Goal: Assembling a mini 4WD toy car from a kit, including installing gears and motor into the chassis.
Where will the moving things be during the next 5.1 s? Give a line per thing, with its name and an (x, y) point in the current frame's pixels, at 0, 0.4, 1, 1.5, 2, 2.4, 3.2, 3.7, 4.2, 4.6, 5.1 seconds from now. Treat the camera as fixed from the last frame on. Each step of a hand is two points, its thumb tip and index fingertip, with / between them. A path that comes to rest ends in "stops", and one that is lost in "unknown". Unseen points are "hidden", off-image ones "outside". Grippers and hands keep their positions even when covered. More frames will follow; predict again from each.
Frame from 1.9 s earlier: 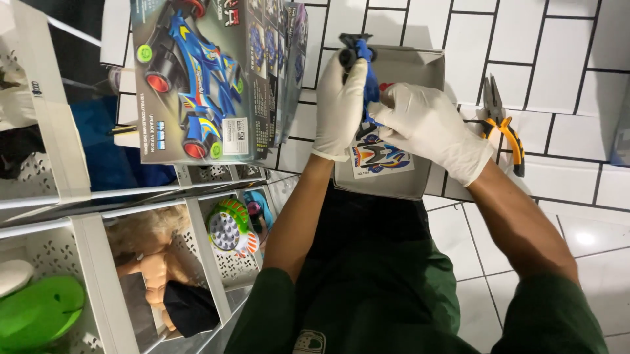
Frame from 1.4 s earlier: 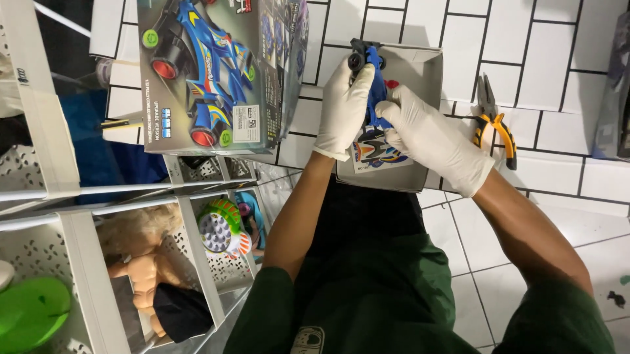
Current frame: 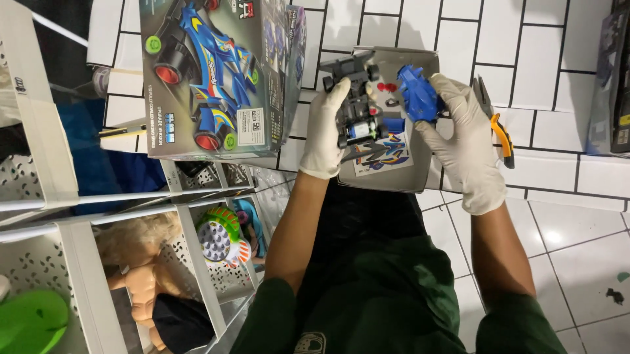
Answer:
black toy car chassis: (355, 103) (358, 116) (354, 119) (361, 136) (365, 149) (368, 149) (365, 142) (371, 131) (373, 122) (375, 119) (373, 111)
blue car body shell: (417, 94) (404, 110) (390, 109) (413, 102) (400, 121) (396, 122) (394, 110) (361, 106) stops
small electric motor: (361, 130) (358, 141) (357, 143) (358, 163) (359, 177) (361, 176) (363, 167) (369, 160) (372, 154) (375, 147) (376, 140)
black wheel with metal axle: hidden hidden hidden (379, 167) (372, 182) (374, 180) (378, 170) (389, 161) (391, 152) (392, 144) (394, 134)
black wheel with metal axle: (329, 84) (334, 89) (328, 94) (339, 113) (354, 130) (359, 130) (351, 121) (349, 113) (354, 107) (353, 98) (347, 95)
small black wheel: (373, 73) (381, 86) (375, 88) hidden hidden hidden hidden (395, 109) (396, 101) (397, 96) (396, 83)
left hand: (354, 78)/(362, 80) (335, 92)/(344, 90) (336, 94)/(338, 90) (353, 113)/(376, 109) (363, 142)/(373, 134) (375, 136)/(385, 129) (364, 125)/(371, 138) (366, 112)/(363, 102) (370, 113)/(362, 97) (351, 101)/(357, 93) (360, 104)/(353, 84)
right hand: (417, 124)/(432, 79) (413, 129)/(410, 88) (386, 130)/(385, 95) (428, 100)/(432, 71) (407, 92)/(408, 88) (413, 94)/(405, 90) (414, 85)/(431, 74) (385, 115)/(406, 106) (376, 125)/(387, 132) (389, 122)/(397, 120) (385, 139)/(394, 124)

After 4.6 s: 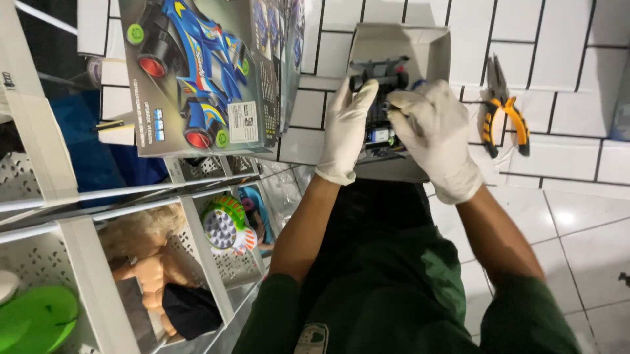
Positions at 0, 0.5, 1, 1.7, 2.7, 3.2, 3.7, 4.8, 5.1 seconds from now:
black toy car chassis: (379, 106) (378, 98) (376, 86) (368, 83) (366, 87) (388, 74) (380, 123) (374, 98) (374, 98)
small electric motor: (380, 136) (380, 128) (385, 119) (378, 117) (379, 118) (406, 107) hidden hidden hidden
black wheel with metal axle: (398, 133) (400, 123) (411, 114) hidden hidden hidden hidden (400, 123) (404, 126)
black wheel with metal axle: (355, 84) (349, 81) (346, 70) (334, 76) (330, 84) (353, 78) hidden (357, 83) (357, 83)
small black wheel: (403, 80) (402, 66) (401, 55) (388, 49) (380, 54) (402, 41) hidden hidden hidden
left hand: (353, 87)/(360, 77) (363, 90)/(355, 67) (384, 114)/(376, 93) (371, 124)/(360, 116) (357, 133)/(354, 112) (351, 137)/(366, 111) (352, 121)/(373, 98) (396, 130)/(391, 124) (399, 129)/(394, 125)
right hand: (394, 109)/(403, 107) (389, 128)/(400, 111) (403, 110)/(408, 108) (389, 110)/(391, 110) (390, 111)/(394, 109) (429, 94)/(425, 90) (428, 103)/(429, 76) (400, 122)/(406, 116) (403, 128)/(411, 119)

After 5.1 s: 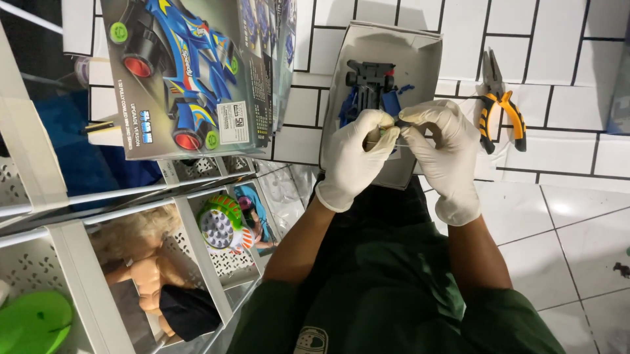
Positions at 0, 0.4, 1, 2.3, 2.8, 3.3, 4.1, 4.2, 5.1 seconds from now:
small electric motor: hidden hidden hidden hidden hidden (367, 124) (364, 119) (368, 119) (390, 119)
black wheel with metal axle: (400, 123) (408, 128) (394, 136) (398, 134) (404, 136) (406, 130) hidden hidden hidden
black wheel with metal axle: (351, 79) (351, 79) (351, 79) (351, 79) (351, 79) (351, 79) (344, 75) (345, 82) (335, 125)
left hand: (395, 126)/(390, 123) (406, 131)/(402, 131) (379, 142)/(391, 127) (391, 137)/(389, 112) (397, 141)/(396, 141) (344, 121)/(339, 119) (359, 119)/(346, 107) (360, 119)/(351, 106) (376, 107)/(359, 91)
right hand: (399, 125)/(407, 116) (407, 126)/(415, 123) (400, 147)/(403, 129) (394, 133)/(407, 130) (407, 137)/(410, 136) (428, 125)/(413, 119) (374, 140)/(380, 122) (380, 131)/(387, 118) (377, 133)/(401, 96)

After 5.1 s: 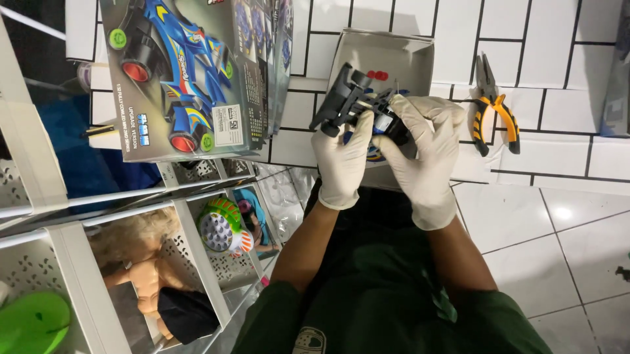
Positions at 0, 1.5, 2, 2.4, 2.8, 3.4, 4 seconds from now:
black toy car chassis: (362, 106) (361, 100) (378, 122) (390, 129) (365, 118) (371, 87) (371, 87)
small electric motor: (384, 122) (427, 119) (413, 124) (427, 122) (443, 112) (430, 119) (383, 121)
black wheel with metal axle: (330, 128) (324, 120) (352, 151) (350, 144) (349, 137) (349, 78) (349, 78)
left hand: (370, 110)/(354, 95) (367, 99)/(363, 93) (387, 118)/(376, 101) (387, 90)/(372, 71) (376, 116)/(371, 102) (391, 118)/(368, 98) (394, 128)/(388, 113)
right hand: (372, 136)/(393, 99) (399, 101)/(408, 99) (377, 118)/(397, 119) (396, 106)/(414, 114) (423, 116)/(431, 93) (396, 118)/(418, 98) (467, 124)/(484, 118)

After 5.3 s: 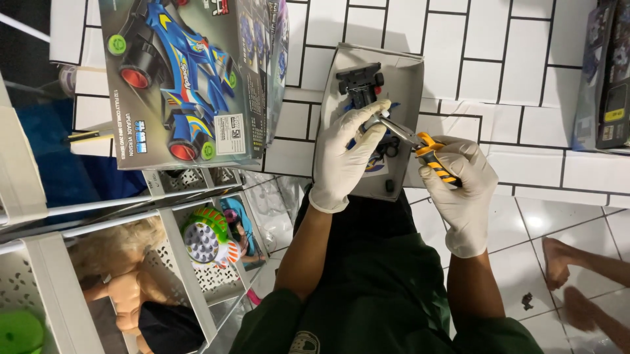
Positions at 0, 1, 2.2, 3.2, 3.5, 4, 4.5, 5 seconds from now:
black toy car chassis: (363, 94) (363, 94) (363, 94) (369, 132) (340, 129) (366, 103) stops
yellow and black pliers: (423, 147) (412, 157) (461, 119) stops
small electric motor: (372, 120) (383, 142) hidden hidden hidden hidden hidden hidden
black wheel with metal axle: (343, 88) (343, 88) (343, 88) (337, 118) (307, 119) (312, 107) (354, 140) (361, 145)
small black wheel: (379, 79) (379, 79) (379, 79) (391, 108) (400, 103) (414, 95) (380, 130) (384, 122)
left hand: (392, 126)/(390, 103) (383, 123)/(393, 128) (363, 143)/(349, 148) (358, 117)/(350, 100) (344, 116)/(337, 114) (327, 103)/(326, 89) (372, 131)/(368, 123) (384, 135)/(377, 135)
right hand: (418, 161)/(429, 162) (408, 173)/(422, 178) (437, 146)/(446, 134) (393, 128)/(405, 108) (434, 92)/(437, 98) (384, 92)/(387, 85) (360, 132)/(376, 124) (378, 136)/(384, 128)

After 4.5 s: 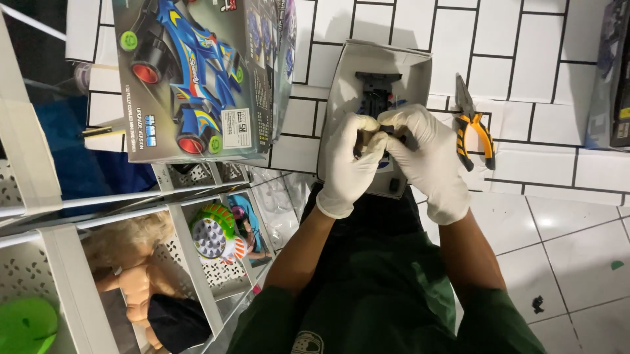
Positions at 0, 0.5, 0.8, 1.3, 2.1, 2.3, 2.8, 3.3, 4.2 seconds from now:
black toy car chassis: (377, 98) (377, 98) (377, 98) (377, 98) (377, 98) (377, 98) (377, 98) (377, 98) (341, 131)
black wheel with metal axle: (362, 140) (369, 145) (386, 147) (375, 147) (358, 133) (378, 146) (391, 149) hidden hidden
small black wheel: (388, 130) (392, 122) (395, 117) (400, 109) (400, 109) (400, 109) (400, 109) (400, 109) hidden
left hand: (380, 131)/(376, 123) (392, 135)/(385, 135) (403, 139)/(397, 140) (368, 135)/(379, 131) (367, 133)/(376, 107) (385, 147)/(380, 125) (388, 148)/(383, 147) (382, 142)/(380, 141) (338, 128)/(340, 104)
right hand: (368, 132)/(384, 123) (386, 135)/(392, 128) (407, 134)/(407, 129) (427, 114)/(413, 94) (411, 141)/(420, 115) (380, 160)/(388, 138) (389, 150)/(397, 144) (422, 117)/(416, 116) (363, 184)/(358, 157)

